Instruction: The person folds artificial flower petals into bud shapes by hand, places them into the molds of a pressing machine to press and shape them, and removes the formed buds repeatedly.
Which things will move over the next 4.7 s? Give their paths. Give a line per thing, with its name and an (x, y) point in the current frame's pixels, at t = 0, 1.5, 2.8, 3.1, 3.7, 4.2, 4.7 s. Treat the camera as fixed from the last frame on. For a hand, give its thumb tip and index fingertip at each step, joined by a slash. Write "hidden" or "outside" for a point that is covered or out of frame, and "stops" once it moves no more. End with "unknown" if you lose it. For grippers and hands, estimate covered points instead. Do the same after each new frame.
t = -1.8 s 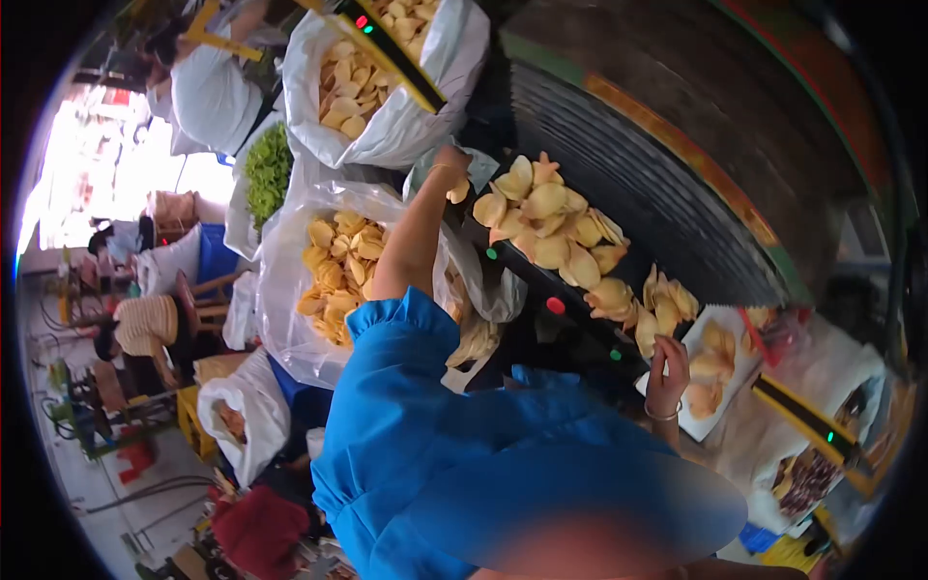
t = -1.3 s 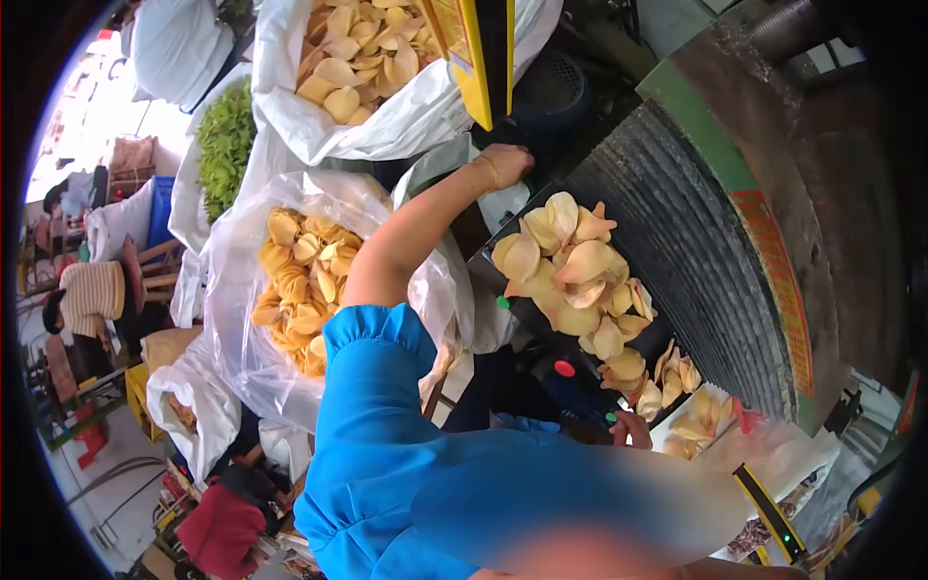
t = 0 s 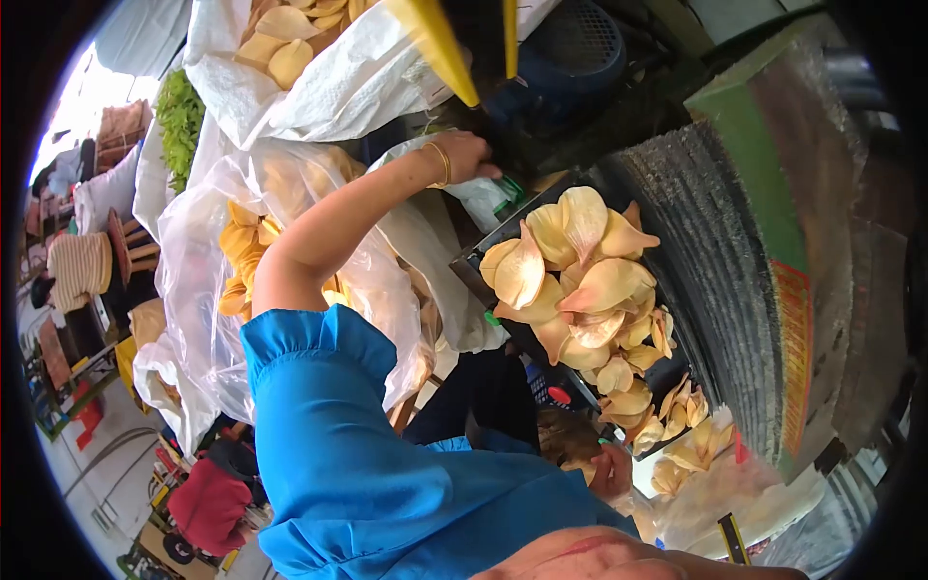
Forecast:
pale yellow fabric petal: hidden (700, 411) (767, 425) (876, 261) hidden hidden (889, 302)
pale yellow fabric petal: hidden hidden (688, 405) (815, 280) (817, 207) (838, 260) (813, 382)
left hand: (488, 171)/(472, 161) (699, 390)/(697, 387) (750, 373)/(741, 374) (857, 274)/(848, 258) (852, 207)/(842, 206) (868, 253)/(867, 254) (844, 355)/(857, 333)
right hand: (601, 458)/(603, 446) (721, 386)/(719, 385) (779, 412)/(783, 397) (882, 283)/(882, 278) (865, 268)/(864, 256) (872, 271)/(869, 257) (850, 364)/(854, 346)

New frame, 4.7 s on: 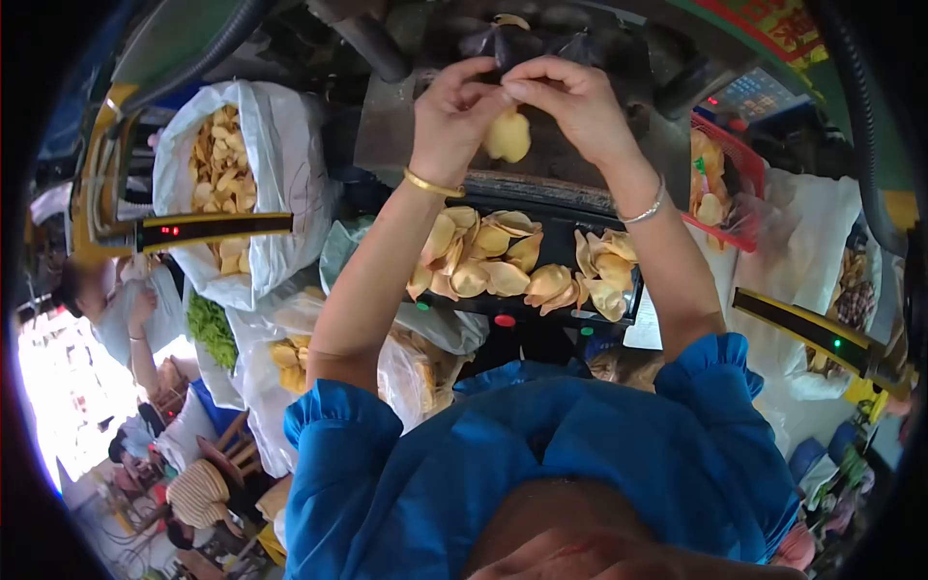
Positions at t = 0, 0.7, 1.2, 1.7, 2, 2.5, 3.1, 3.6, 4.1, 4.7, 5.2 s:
pale yellow fabric petal: (506, 135) (522, 128) (514, 59) (505, 66) stops
pale yellow fabric petal: hidden hidden (446, 53) (454, 41) (463, 36) (455, 49) (459, 66) (459, 110) (454, 40) (465, 44) hidden
left hand: (508, 92)/(507, 69) (508, 107)/(516, 104) (464, 22)/(467, 18) (477, 7)/outside (490, 11)/(480, 0) (466, 5)/outside (495, 74)/(482, 74) (482, 73)/(481, 76) (477, 16)/(477, 14) (465, 25)/(458, 3) (457, 70)/(455, 51)
right hand: (517, 86)/(507, 77) (536, 104)/(531, 94) (508, 24)/(505, 19) (500, 26)/(503, 20) (501, 38)/(504, 34) (505, 25)/(511, 15) (538, 51)/(533, 38) (506, 65)/(507, 69) (498, 17)/(502, 30) (505, 27)/(510, 14) (534, 65)/(533, 24)

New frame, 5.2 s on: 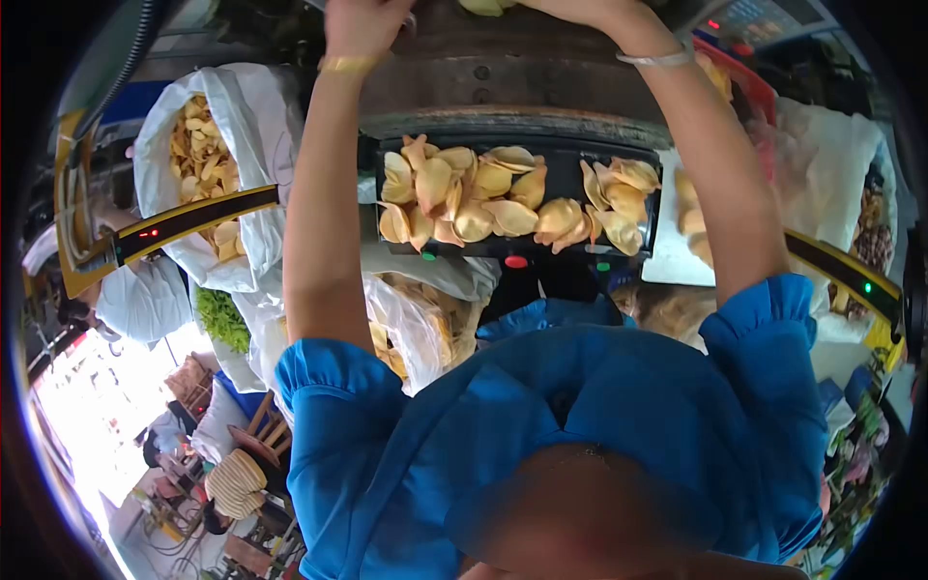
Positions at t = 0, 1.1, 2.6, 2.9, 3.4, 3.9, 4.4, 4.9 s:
yellow fabric petal: hidden (621, 201) (642, 23) outside outside outside stops
yellow fabric petal: hidden hidden (581, 96) (530, 2) outside (546, 99) (584, 86) (604, 107)
left hand: (425, 4)/outside (613, 157)/(617, 149) (616, 32)/(607, 30) outside outside (538, 19)/(562, 30) (564, 73)/(559, 46) (562, 69)/(570, 62)
right hand: outside (637, 179)/(631, 167) (642, 7)/(630, 0) outside outside outside (607, 88)/(603, 80) (639, 87)/(632, 71)

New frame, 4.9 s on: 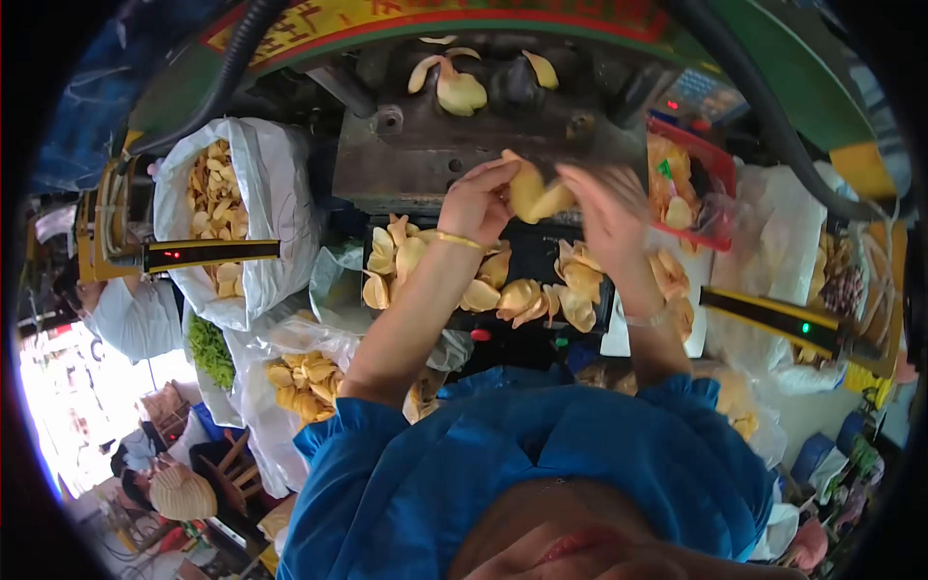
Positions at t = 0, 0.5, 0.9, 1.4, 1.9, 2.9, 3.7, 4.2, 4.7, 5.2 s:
yellow fabric petal: (542, 199) (527, 114) (518, 82) (513, 82) (516, 84) stops
yellow fabric petal: (523, 186) (492, 141) hidden hidden hidden (525, 212) (538, 220) (532, 227) (571, 91) (518, 48)
left hand: (511, 166)/(519, 160) (528, 94)/(531, 102) (513, 62)/(504, 74) (510, 62)/(496, 72) (522, 78)/(499, 80) (535, 189)/(530, 177) (517, 195)/(511, 191) (556, 208)/(561, 213) (532, 180)/(528, 182) (501, 81)/(498, 75)
right hand: (567, 180)/(560, 167) (553, 75)/(549, 81) (538, 45)/(534, 54) (533, 43)/(530, 49) (521, 64)/(514, 62) (542, 183)/(537, 177) (584, 195)/(578, 185) (566, 185)/(556, 169) (611, 88)/(601, 74) (537, 52)/(531, 43)

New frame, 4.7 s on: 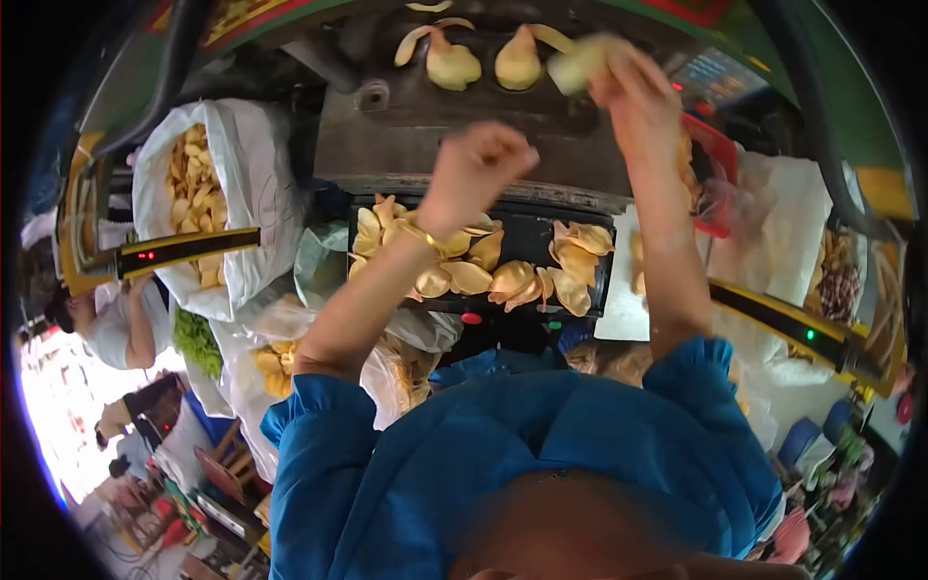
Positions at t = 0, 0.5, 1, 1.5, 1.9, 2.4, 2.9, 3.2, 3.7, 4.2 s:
yellow fabric petal: (577, 67) (518, 19) hidden hidden hidden (511, 22) hidden hidden hidden hidden
left hand: (530, 161)/(526, 163) (498, 53)/(495, 47) (518, 29)/(517, 21) (522, 29)/(520, 26) (521, 47)/(523, 44) (515, 77)/(514, 71) (536, 47)/(532, 43) outside outside (509, 16)/(501, 12)
right hand: (621, 67)/(610, 51) (538, 24)/(531, 15) (539, 28)/(529, 16) (540, 34)/(533, 29) (543, 27)/(539, 23) (576, 60)/(554, 39) (602, 64)/(586, 41) (604, 31)/(589, 21) (570, 58)/(561, 43) (545, 0)/outside

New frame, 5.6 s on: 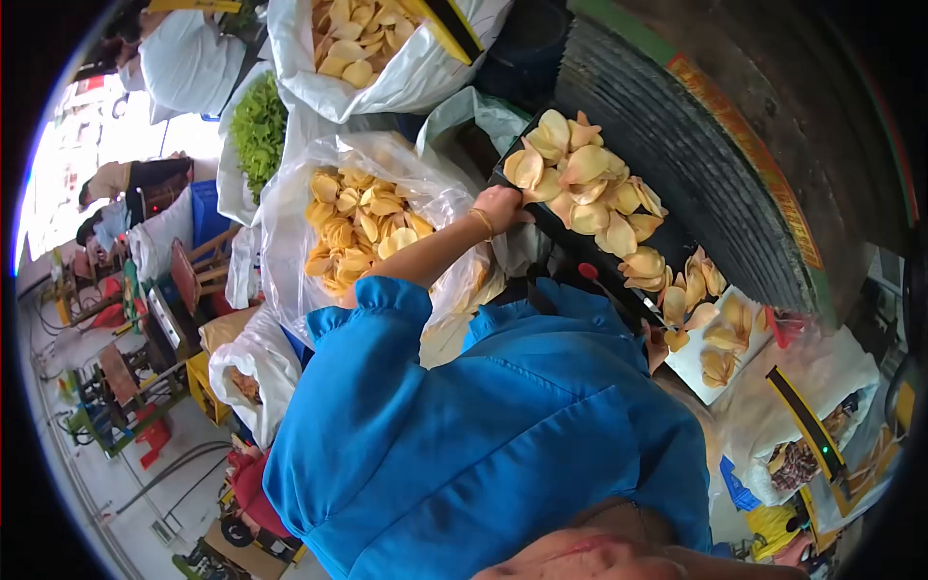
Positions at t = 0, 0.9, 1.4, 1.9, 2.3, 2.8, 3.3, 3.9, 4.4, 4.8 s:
peach pressed petal bud: hidden (749, 374) (734, 392) (729, 391) (732, 390) (718, 378) (733, 381) hidden hidden hidden
cream fabric petal: hidden hidden hidden hidden hidden hidden hidden (523, 172) (549, 173) (540, 176)
left hand: (530, 219)/(512, 212) (730, 375)/(740, 372) (739, 368)/(753, 365) (738, 356)/(753, 347) (731, 345)/(746, 338) (723, 338)/(735, 329) (642, 290)/(650, 280) (529, 190)/(507, 174) (548, 189)/(540, 170) (532, 187)/(533, 183)
right hand: (644, 324)/(643, 334) (721, 382)/(724, 381) (732, 390)/(745, 392) (722, 388)/(745, 389) (718, 391)/(743, 392) (717, 377)/(738, 374) (700, 387)/(711, 378) (539, 174)/(531, 166) (585, 175)/(573, 166) (621, 189)/(613, 174)

